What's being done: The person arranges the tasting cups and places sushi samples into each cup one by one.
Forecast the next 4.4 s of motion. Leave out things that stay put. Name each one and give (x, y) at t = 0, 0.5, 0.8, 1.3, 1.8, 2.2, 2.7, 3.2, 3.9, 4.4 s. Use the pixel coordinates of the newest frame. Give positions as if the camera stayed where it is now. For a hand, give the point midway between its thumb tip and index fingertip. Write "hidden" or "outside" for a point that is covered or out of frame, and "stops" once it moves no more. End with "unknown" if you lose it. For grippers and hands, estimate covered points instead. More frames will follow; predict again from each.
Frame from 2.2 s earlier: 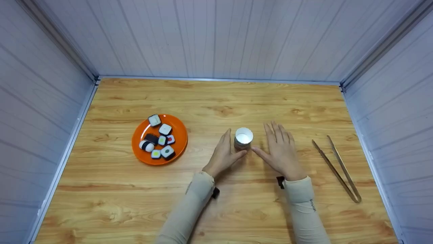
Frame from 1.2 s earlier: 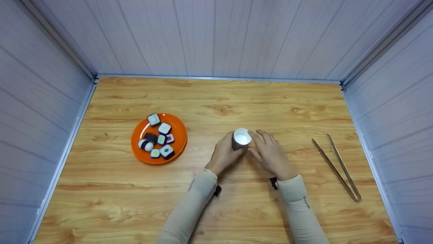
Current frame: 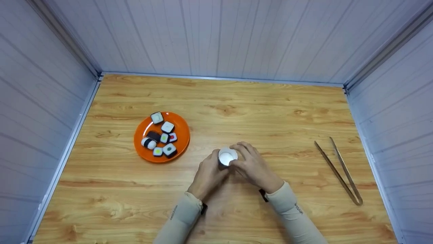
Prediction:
white paper cup with red pattern: (228, 157) (227, 156) (227, 155) (229, 146) (223, 113) (217, 115) stops
right hand: (229, 165) (227, 164) (227, 163) (230, 152) (222, 119) (216, 119) (221, 123) (230, 153) (225, 162) (227, 160)

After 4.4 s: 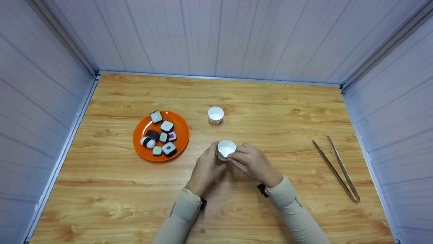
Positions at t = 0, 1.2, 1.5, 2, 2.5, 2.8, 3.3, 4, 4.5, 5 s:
white paper cup with yellow-green pattern: (227, 150) (237, 113) stops
white paper cup with green pattern: hidden (222, 152) (222, 152) (222, 152) (224, 152) (224, 152) (225, 152) (237, 136) (260, 115) (255, 116)
right hand: (227, 158) (236, 117) (235, 119) (237, 124) (231, 152) (223, 160) (224, 161) (237, 145) (257, 122) (252, 121)

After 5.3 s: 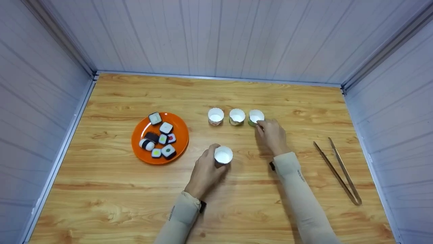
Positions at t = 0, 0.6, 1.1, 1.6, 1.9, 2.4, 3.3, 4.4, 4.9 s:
white patterned paper cup with dented rim: (223, 156) (224, 156) (226, 156) (225, 156) (226, 154) (242, 139) (278, 118) stops
right hand: (254, 124) (245, 149) (226, 163) (226, 165) (227, 163) (243, 147) (277, 124) (233, 158) (230, 166)

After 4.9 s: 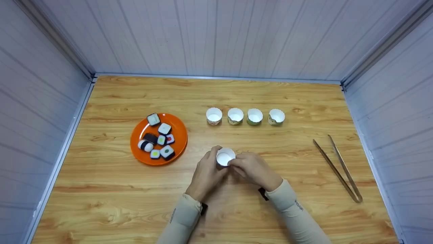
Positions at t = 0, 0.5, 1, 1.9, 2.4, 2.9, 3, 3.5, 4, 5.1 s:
small white paper cup: (225, 157) (226, 157) (226, 140) (216, 139) stops
small white paper cup: hidden hidden (220, 162) (219, 162) (221, 162) (224, 161) (225, 160) (225, 161) (228, 155) (238, 139)
right hand: (228, 165) (228, 166) (227, 148) (217, 145) (228, 146) (230, 162) (229, 164) (228, 167) (232, 163) (238, 146)

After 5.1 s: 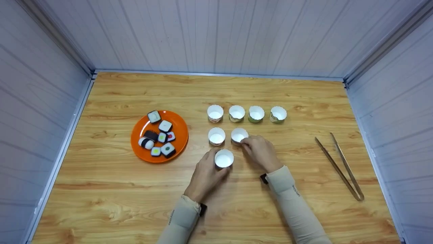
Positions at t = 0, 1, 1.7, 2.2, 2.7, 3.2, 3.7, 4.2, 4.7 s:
small white paper cup: (224, 159) (228, 159) (228, 159) (229, 157) (262, 134) stops
right hand: (240, 143) (229, 165) (229, 167) (232, 164) (260, 143) (259, 143) (259, 143) (241, 161) (232, 165)

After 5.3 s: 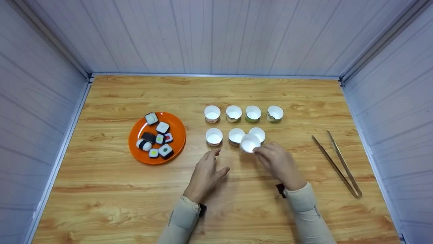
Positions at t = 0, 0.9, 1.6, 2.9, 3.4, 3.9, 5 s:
small white paper cup: (250, 144) (277, 135) stops
metal tongs: (340, 166) (340, 166) (340, 166) (340, 166) (341, 165) (340, 165) (294, 139)
left hand: (222, 157) (222, 157) (221, 157) (135, 153) (131, 154) (137, 152) (139, 152)
right hand: (252, 152) (277, 142) (278, 141) (314, 146) (336, 159) (335, 164) (294, 139)

